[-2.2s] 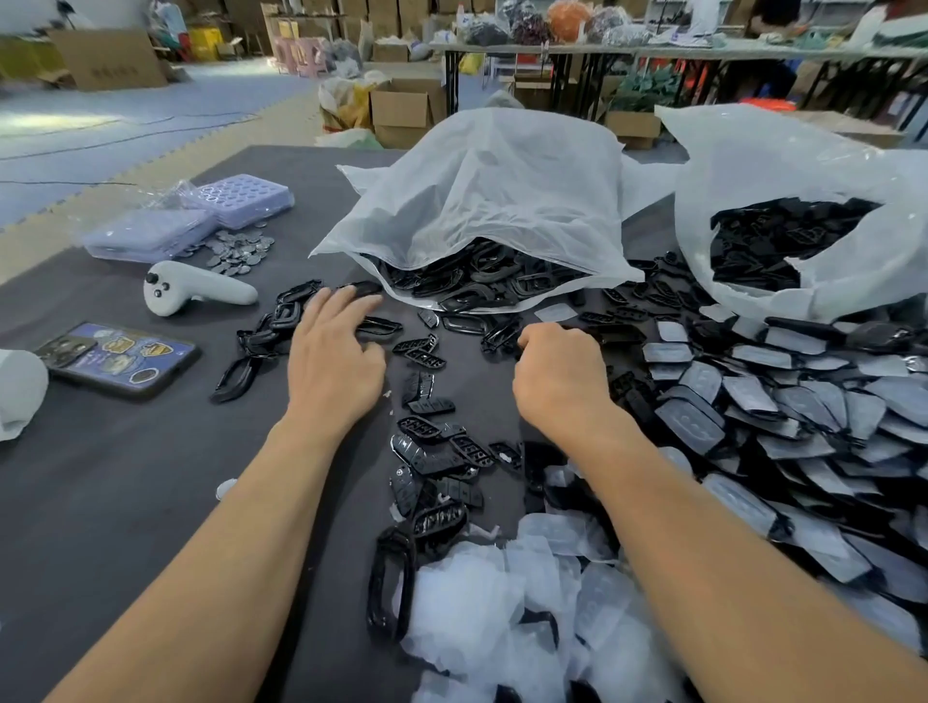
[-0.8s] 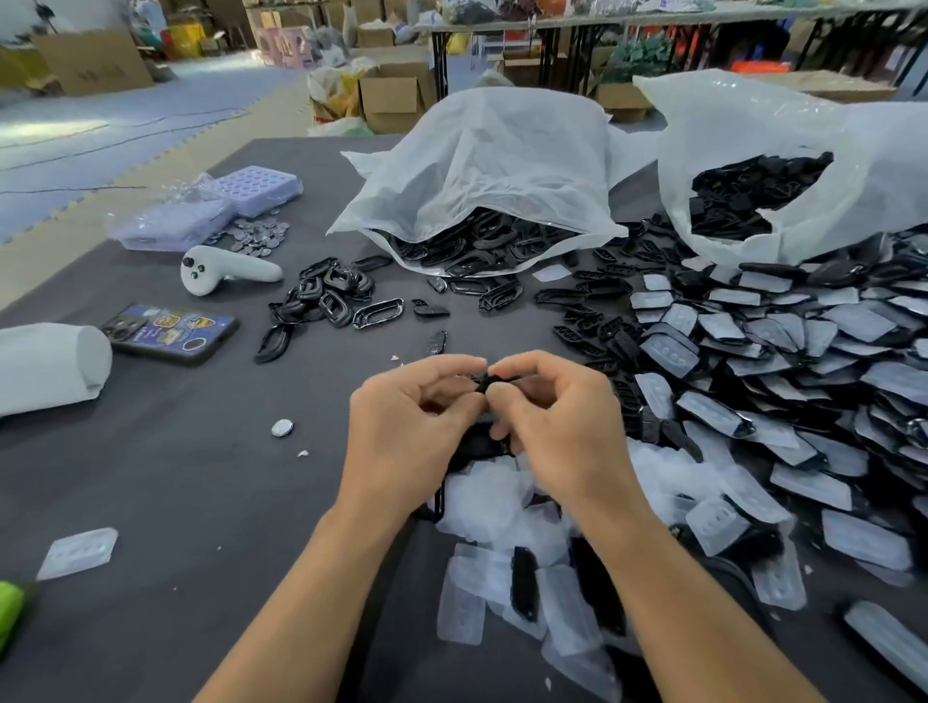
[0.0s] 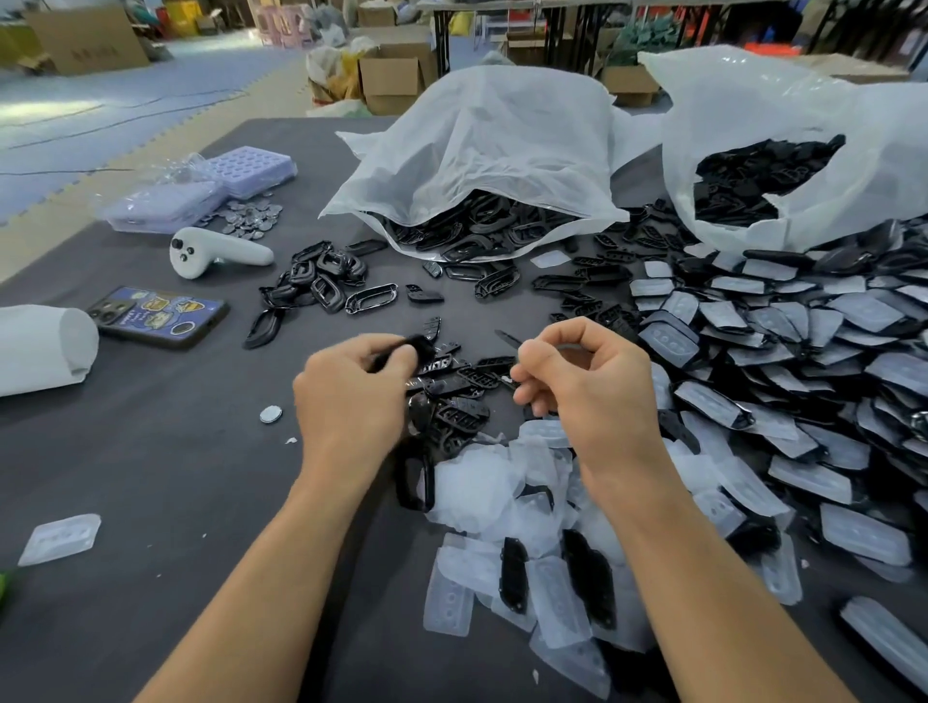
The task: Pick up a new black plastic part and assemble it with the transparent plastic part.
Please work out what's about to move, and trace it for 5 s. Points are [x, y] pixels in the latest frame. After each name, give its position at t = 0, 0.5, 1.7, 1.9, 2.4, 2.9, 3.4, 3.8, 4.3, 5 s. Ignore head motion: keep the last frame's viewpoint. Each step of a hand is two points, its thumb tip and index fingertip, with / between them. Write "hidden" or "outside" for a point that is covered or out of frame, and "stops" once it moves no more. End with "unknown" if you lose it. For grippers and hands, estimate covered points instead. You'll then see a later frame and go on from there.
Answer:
black oval plastic frame: [371, 299] [371, 299] [450, 368] [469, 371] [480, 377] [476, 356] [482, 365] [486, 360] [482, 370] [479, 405]
flat black plastic insert: [510, 342] [501, 363] [487, 375] [492, 377] [522, 352] [486, 356] [483, 364] [487, 359] [485, 368] [479, 405]
glossy black plastic shell: [405, 352] [401, 332] stops
left hand: [411, 346]/[416, 340] [376, 372]/[394, 350] [432, 360]/[450, 360] [445, 374]/[468, 362] [464, 386]/[468, 362] [460, 368]/[470, 364] [459, 367]/[469, 365] [469, 369]/[475, 357] [474, 371]/[484, 354] [474, 434]/[472, 386]
right hand: [521, 354]/[528, 354] [514, 382]/[519, 370] [505, 352]/[503, 391] [501, 355]/[514, 380] [539, 354]/[540, 359] [494, 374]/[497, 363] [464, 391]/[462, 407] [474, 386]/[457, 364] [479, 384]/[483, 366] [492, 425]/[493, 401]

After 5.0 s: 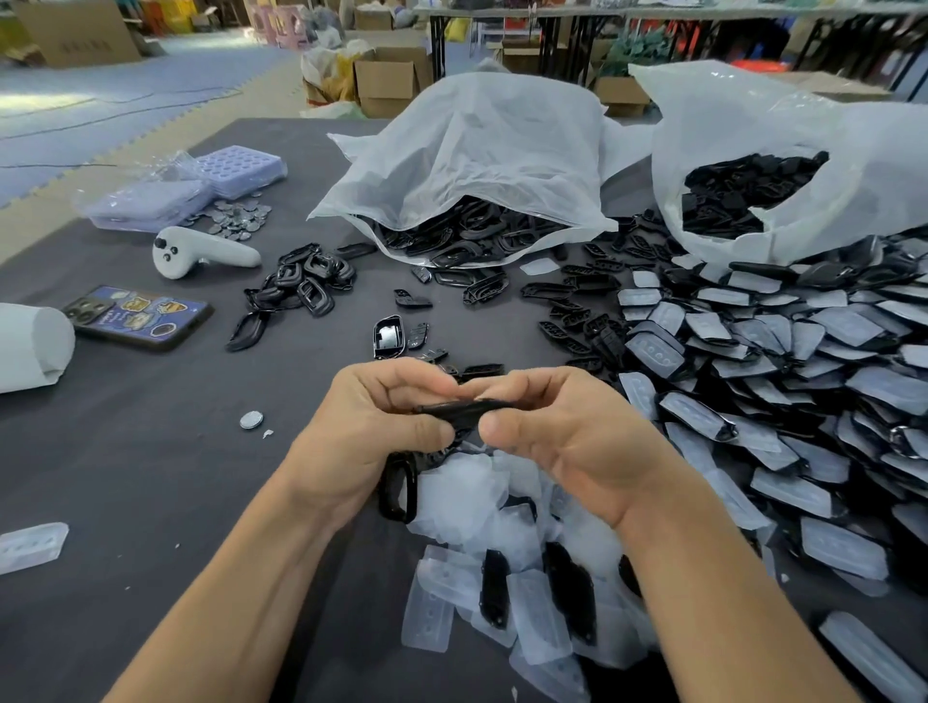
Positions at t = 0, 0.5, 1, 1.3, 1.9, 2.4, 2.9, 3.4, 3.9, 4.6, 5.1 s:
black oval plastic frame: [464, 415] [465, 390] [454, 381] [457, 383] [451, 373] [482, 403] [453, 425] [456, 420] [426, 415] [461, 439] [461, 437]
flat black plastic insert: [464, 415] [468, 388] [457, 381] [460, 383] [454, 373] [484, 401] [455, 425] [461, 421] [429, 415] [464, 439] [464, 437]
translucent plastic pad: hidden hidden hidden hidden hidden [529, 446] [529, 446] [524, 449] [520, 452] [483, 381] [497, 382]
left hand: [458, 444]/[457, 395] [472, 415]/[463, 369] [438, 379]/[437, 350] [445, 371]/[450, 360] [451, 391]/[441, 344] [415, 405]/[462, 351] [454, 424]/[463, 402] [453, 415]/[476, 390] [425, 410]/[436, 383] [463, 431]/[487, 373] [462, 428]/[480, 390]
right hand: [477, 435]/[478, 411] [484, 376]/[478, 386] [472, 381]/[476, 393] [473, 393]/[476, 396] [485, 370]/[460, 380] [503, 381]/[502, 379] [498, 387]/[487, 376] [483, 399]/[469, 390] [512, 444]/[523, 450] [503, 369]/[474, 376] [495, 393]/[488, 384]

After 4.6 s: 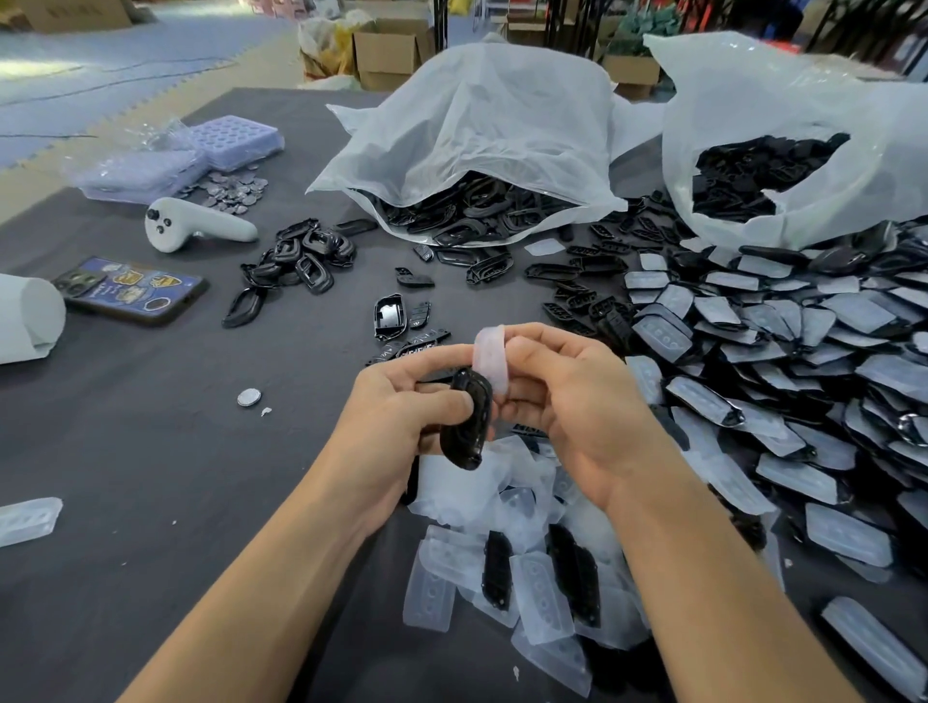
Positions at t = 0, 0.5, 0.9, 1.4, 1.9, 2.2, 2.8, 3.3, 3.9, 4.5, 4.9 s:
black oval plastic frame: [465, 419] [465, 417] [470, 422] [456, 417] [460, 398] [454, 397] hidden hidden hidden [454, 359] [475, 373]
flat black plastic insert: [468, 419] [468, 417] [473, 422] [459, 417] hidden hidden hidden hidden hidden [457, 359] hidden
translucent plastic pad: [490, 359] [505, 360] [503, 377] [489, 372] [485, 391] [491, 400] [492, 404] [498, 417] [534, 380] [492, 363] [487, 368]
left hand: [468, 411]/[493, 353] [467, 408]/[485, 369] [471, 415]/[498, 369] [457, 413]/[496, 362] [471, 383]/[476, 352] [464, 390]/[474, 370] [481, 381]/[477, 374] [482, 391]/[475, 397] [455, 373]/[440, 372] [447, 353]/[442, 336] [476, 369]/[473, 345]
right hand: [509, 349]/[479, 355] [501, 373]/[494, 363] [496, 361]/[486, 366] [486, 367]/[475, 356] [482, 373]/[479, 378] [483, 377]/[477, 381] [474, 381]/[477, 389] [477, 387]/[487, 407] [505, 358]/[501, 360] [501, 349]/[495, 354] [498, 343]/[500, 357]

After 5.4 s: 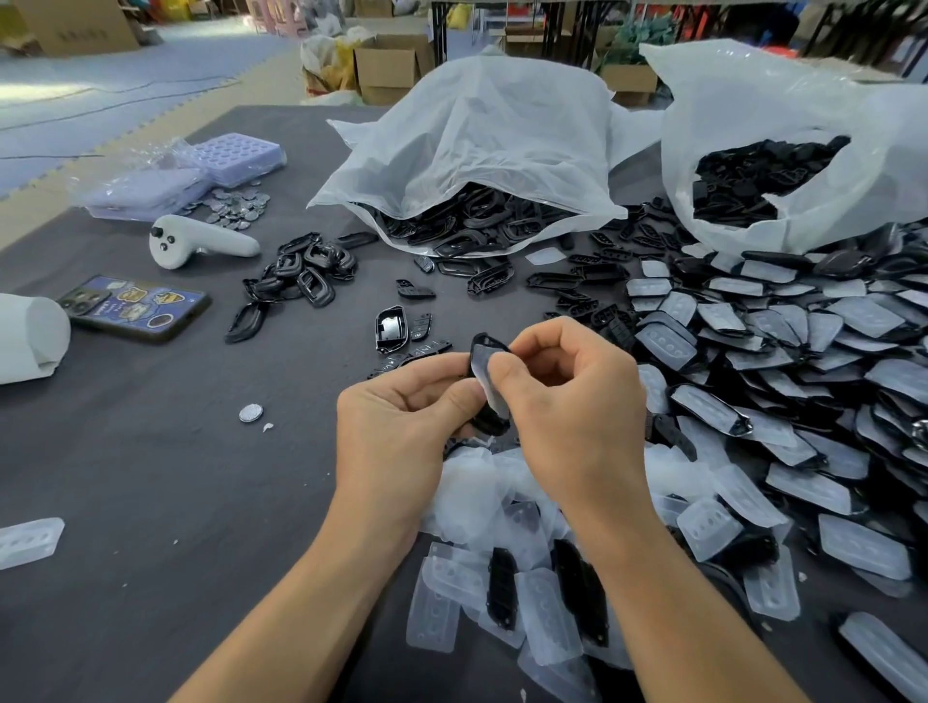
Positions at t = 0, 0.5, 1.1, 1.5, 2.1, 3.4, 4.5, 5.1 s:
black oval plastic frame: [489, 384] [483, 398] [471, 386] [479, 397] [480, 412] [481, 409] [483, 395] [479, 388]
translucent plastic pad: [489, 380] [484, 398] [470, 380] [478, 393] [480, 410] [482, 409] [481, 396] [480, 389]
left hand: [480, 384]/[483, 365] [480, 403]/[481, 385] [474, 399]/[488, 384] [468, 373]/[480, 379] [469, 389]/[482, 392] [455, 407]/[477, 401] [458, 396]/[473, 402] [452, 385]/[465, 384]
right hand: [494, 355]/[508, 364] [481, 372]/[487, 382] [483, 385]/[480, 367] [483, 380]/[487, 380] [481, 390]/[479, 387] [478, 398]/[475, 398] [494, 391]/[486, 381] [506, 380]/[490, 358]

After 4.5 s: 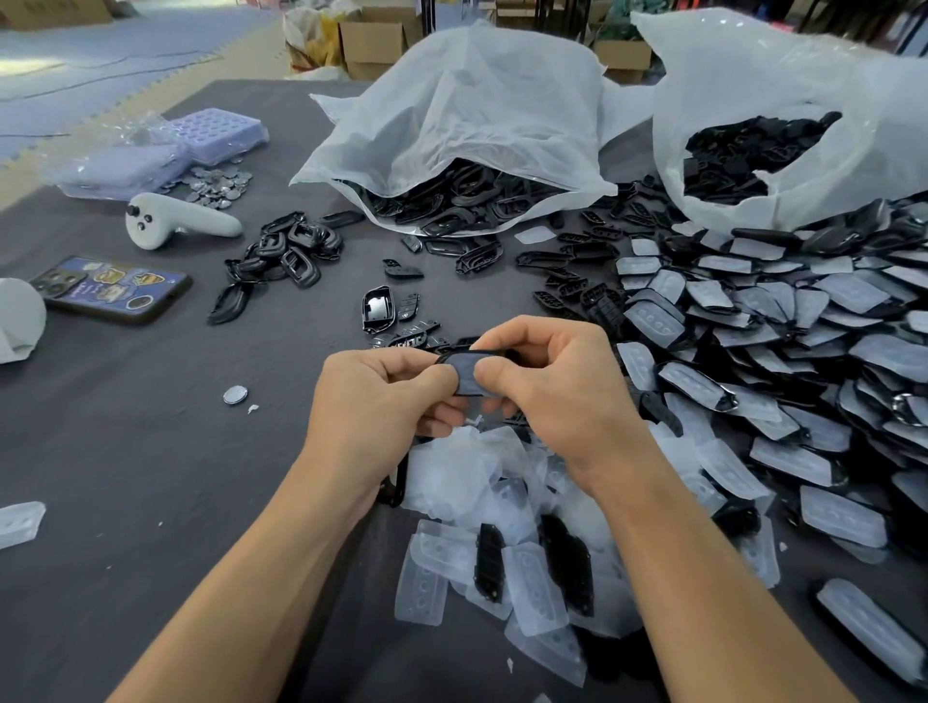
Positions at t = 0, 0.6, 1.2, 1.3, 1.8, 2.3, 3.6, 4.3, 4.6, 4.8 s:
black oval plastic frame: [471, 373] [467, 365] [429, 335] [405, 326] [417, 335] [450, 352] [460, 368] [475, 378] [472, 376] [480, 376]
flat black plastic insert: hidden hidden [430, 335] [408, 326] [418, 335] [451, 352] [461, 367] hidden hidden hidden
translucent plastic pad: [470, 373] [469, 366] [470, 345] [485, 347] [565, 361] hidden hidden hidden hidden hidden
translucent plastic pad: hidden hidden hidden hidden hidden [466, 403] [488, 338] [469, 376] stops
left hand: [447, 374]/[461, 380] [441, 363]/[453, 362] [415, 333]/[428, 351] [386, 325]/[398, 346] [393, 329]/[396, 343] [429, 349]/[442, 368] [435, 356]/[451, 359] [430, 341]/[487, 368] [459, 376]/[493, 360] [456, 394]/[494, 365]
right hand: [483, 368]/[474, 358] [495, 357]/[479, 335] [488, 348]/[496, 317] [499, 347]/[495, 320] [438, 450]/[443, 443] [476, 386]/[481, 388] [487, 349]/[487, 336] [466, 365]/[471, 356] [468, 367]/[486, 364] [469, 372]/[493, 356]

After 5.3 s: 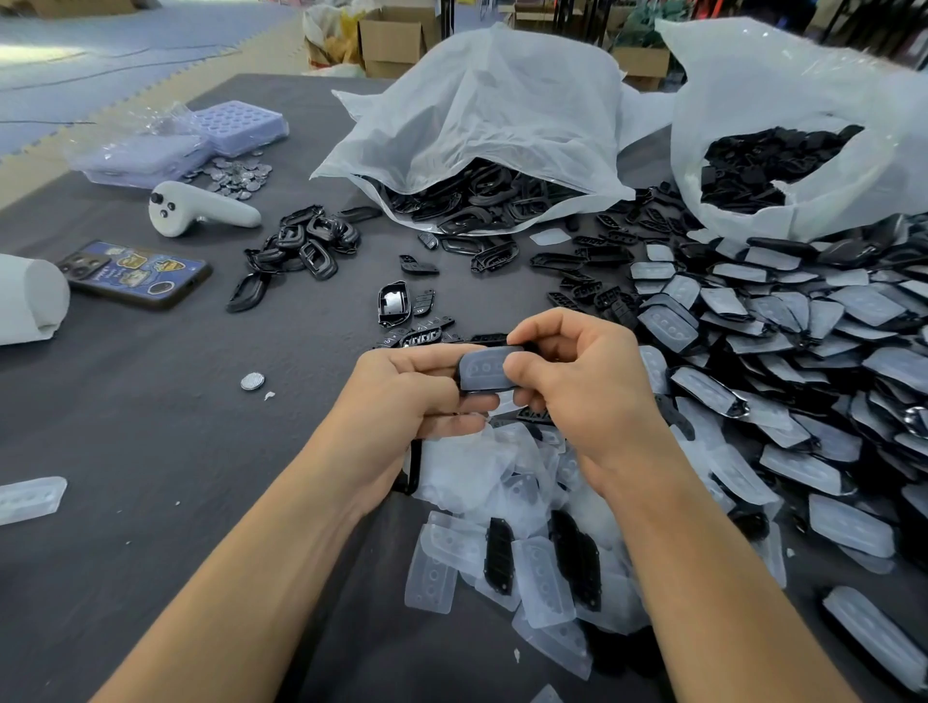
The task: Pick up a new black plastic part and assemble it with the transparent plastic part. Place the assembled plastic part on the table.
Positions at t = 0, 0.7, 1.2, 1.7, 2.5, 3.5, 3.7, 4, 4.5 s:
black oval plastic frame: [496, 370] [492, 377] [491, 380] [487, 373] [487, 370] [480, 383] [494, 379] [703, 346] [731, 363]
translucent plastic pad: [490, 370] [489, 377] [489, 380] [484, 373] [484, 370] [477, 383] [490, 379] [698, 346] [727, 362]
left hand: [456, 405]/[499, 359] [474, 385]/[493, 370] [473, 381]/[497, 368] [463, 386]/[487, 366] [462, 381]/[487, 368] [451, 364]/[477, 363] [446, 340]/[471, 376] [417, 332]/[445, 361] [378, 354]/[394, 341]
right hand: [510, 370]/[508, 348] [506, 377]/[493, 357] [499, 364]/[492, 360] [502, 371]/[486, 350] [516, 378]/[482, 349] [473, 413]/[460, 363] [496, 402]/[480, 361] [699, 365]/[680, 325] [509, 356]/[487, 321]

